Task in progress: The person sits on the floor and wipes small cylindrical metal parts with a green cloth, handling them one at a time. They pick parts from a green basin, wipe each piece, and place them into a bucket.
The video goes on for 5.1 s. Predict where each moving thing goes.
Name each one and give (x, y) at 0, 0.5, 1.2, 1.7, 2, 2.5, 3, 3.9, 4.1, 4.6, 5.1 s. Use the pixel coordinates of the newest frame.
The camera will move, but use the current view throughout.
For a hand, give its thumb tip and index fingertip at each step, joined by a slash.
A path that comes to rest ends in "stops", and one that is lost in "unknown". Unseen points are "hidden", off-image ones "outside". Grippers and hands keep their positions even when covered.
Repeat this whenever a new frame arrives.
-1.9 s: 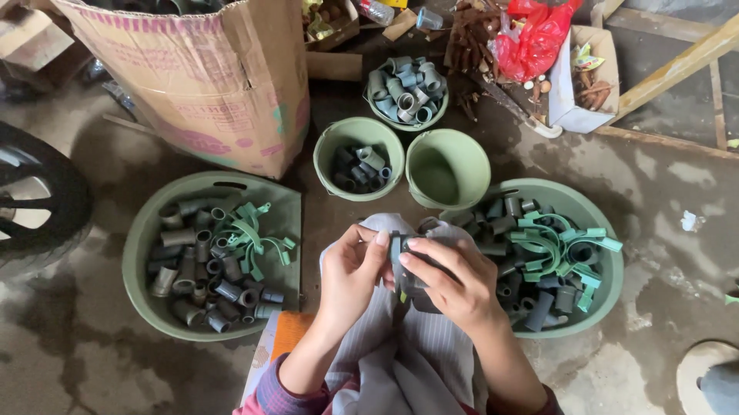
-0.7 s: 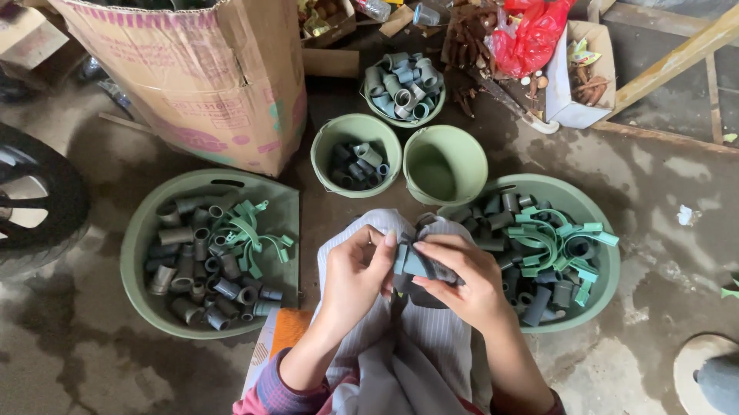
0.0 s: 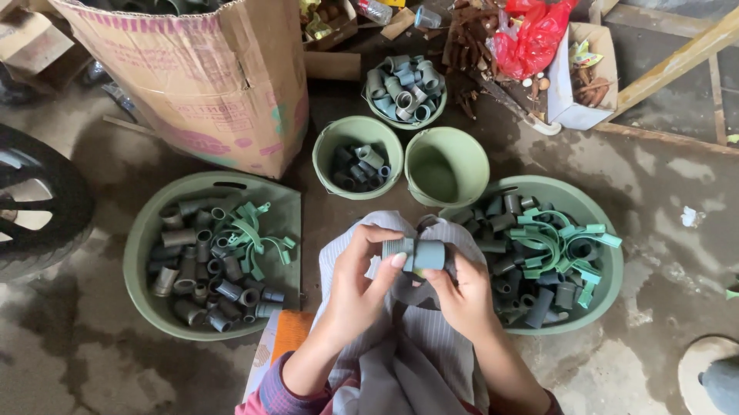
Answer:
gray threaded pipe fitting: (413, 255) (422, 243) (409, 268) (406, 266) (397, 262) (409, 258) (405, 258) (409, 249) (400, 254) (418, 255) (401, 262)
dark gray and green cloth: (425, 286) (440, 272) (453, 259) (435, 276) (427, 275) (427, 272) (427, 272) (430, 277) (432, 274) (434, 262) (428, 270)
left hand: (399, 252)/(399, 235) (412, 255)/(407, 229) (387, 247)/(420, 249) (385, 247)/(394, 233) (378, 226)/(377, 259) (406, 247)/(396, 268) (384, 240)/(411, 246) (385, 238)/(400, 233) (386, 241)/(397, 234) (426, 279)/(432, 260) (407, 276)/(414, 239)
right hand: (423, 266)/(422, 260) (464, 239)/(459, 208) (500, 237)/(486, 228) (419, 272)/(421, 245) (411, 269)/(410, 243) (422, 250)/(425, 255) (420, 263)/(423, 256) (443, 260)/(453, 248) (416, 268)/(453, 233) (446, 242)/(452, 212) (429, 264)/(443, 228)

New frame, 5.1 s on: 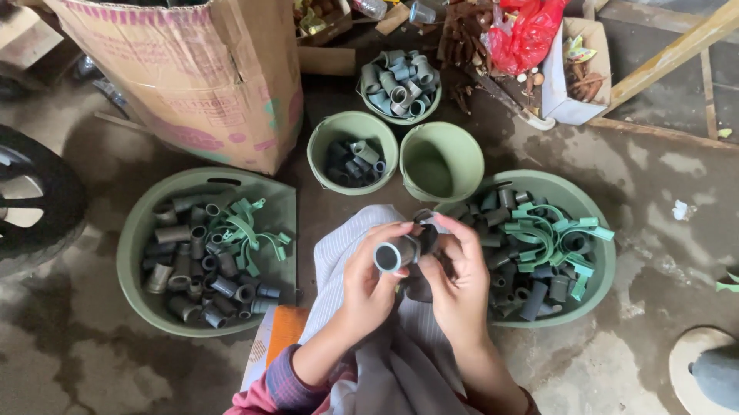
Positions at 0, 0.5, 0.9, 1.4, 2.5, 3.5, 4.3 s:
gray threaded pipe fitting: (396, 252) (398, 246) (420, 254) (421, 251) (418, 255) (392, 251) (380, 204)
dark gray and green cloth: (423, 261) (427, 268) (431, 272) (427, 271) (433, 277) (418, 250) (397, 244)
left hand: (402, 264)/(408, 229) (400, 259)/(388, 216) (410, 266)/(417, 236) (398, 247)/(402, 238) (410, 265)/(406, 240) (398, 260)/(386, 240) (381, 215)/(363, 201)
right hand: (424, 254)/(438, 219) (419, 270)/(462, 228) (417, 264)/(459, 201) (426, 266)/(456, 232) (423, 272)/(463, 263) (399, 278)/(403, 239) (380, 233)/(400, 192)

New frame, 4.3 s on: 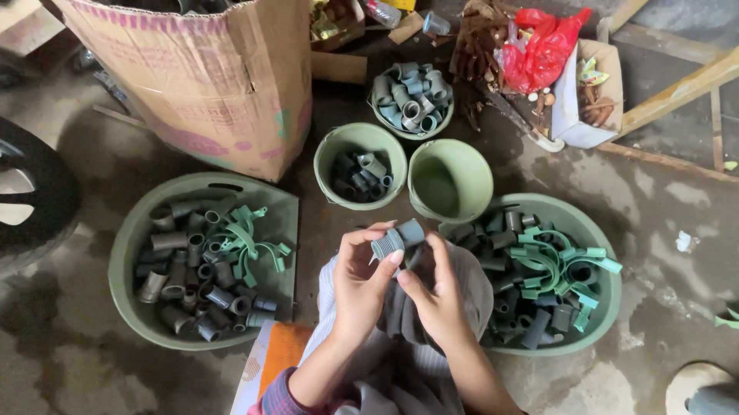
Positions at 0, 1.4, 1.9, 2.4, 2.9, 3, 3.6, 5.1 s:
blue-gray pipe fitting: (221, 296) (221, 296) (221, 296) (219, 293) (217, 289) (209, 276) (317, 168) (412, 257)
dark gray and green cloth: (413, 282) (396, 205) (323, 206) (243, 280) (238, 289) (233, 280) (371, 235) (435, 277)
left hand: (399, 252)/(380, 235) (367, 177)/(368, 177) (315, 215)/(313, 204) (214, 291)/(215, 298) (213, 289)/(208, 299) (207, 272)/(201, 283) (322, 185)/(296, 174) (394, 237)/(405, 232)
right hand: (396, 270)/(418, 225) (387, 169)/(377, 167) (286, 183)/(281, 186) (225, 277)/(219, 268) (221, 288)/(219, 279) (218, 273)/(213, 263) (390, 206)/(372, 213) (436, 281)/(425, 261)

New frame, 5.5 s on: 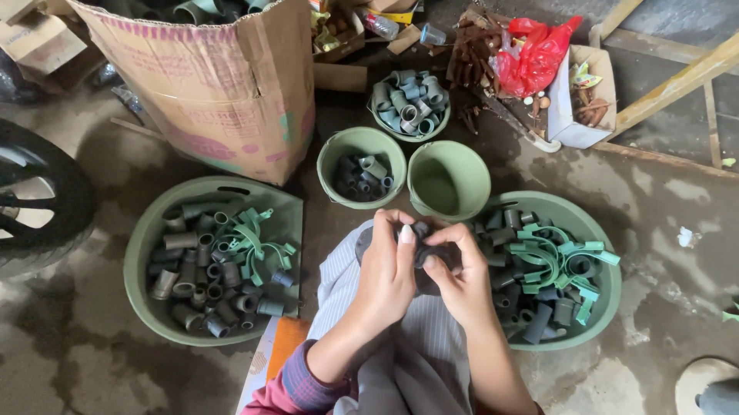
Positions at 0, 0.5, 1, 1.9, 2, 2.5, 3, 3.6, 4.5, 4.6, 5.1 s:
blue-gray pipe fitting: (413, 234) (412, 236) (414, 230) (440, 270) (439, 258) (409, 237) (411, 255) (417, 242) (413, 239) (411, 242) (429, 279)
dark gray and green cloth: (425, 258) (429, 264) (437, 261) (429, 289) (429, 287) (421, 268) (426, 273) (425, 271) (422, 279) (421, 281) (436, 270)
left hand: (402, 228)/(411, 222) (395, 234)/(410, 225) (417, 238)/(404, 214) (427, 278)/(437, 251) (423, 269)/(425, 233) (401, 251)/(383, 224) (423, 279)/(413, 234) (407, 240)/(397, 217) (391, 244)/(393, 213) (392, 245)/(390, 210) (428, 288)/(437, 272)
right hand: (424, 254)/(428, 240) (412, 269)/(423, 253) (439, 251)/(434, 240) (441, 234)/(436, 220) (441, 236)/(433, 225) (426, 259)/(462, 217) (429, 260)/(442, 216) (419, 262)/(451, 227) (472, 289)/(441, 229) (495, 271)/(438, 222) (458, 249)/(463, 231)

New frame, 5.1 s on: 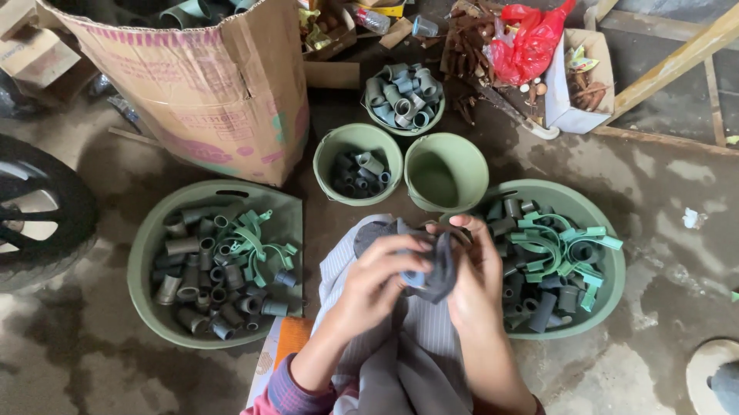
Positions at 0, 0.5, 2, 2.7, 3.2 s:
blue-gray pipe fitting: (416, 272) (418, 248) (398, 257) (405, 254) (411, 258)
dark gray and green cloth: (432, 263) (418, 276) (399, 261) (407, 267) (416, 274)
left hand: (422, 281)/(430, 265) (407, 251)/(404, 218) (348, 247)/(379, 211) (376, 242)/(392, 208) (390, 230)/(396, 254)
right hand: (453, 240)/(457, 223) (429, 251)/(450, 226) (392, 267)/(410, 252) (402, 270)/(410, 263) (415, 260)/(426, 262)

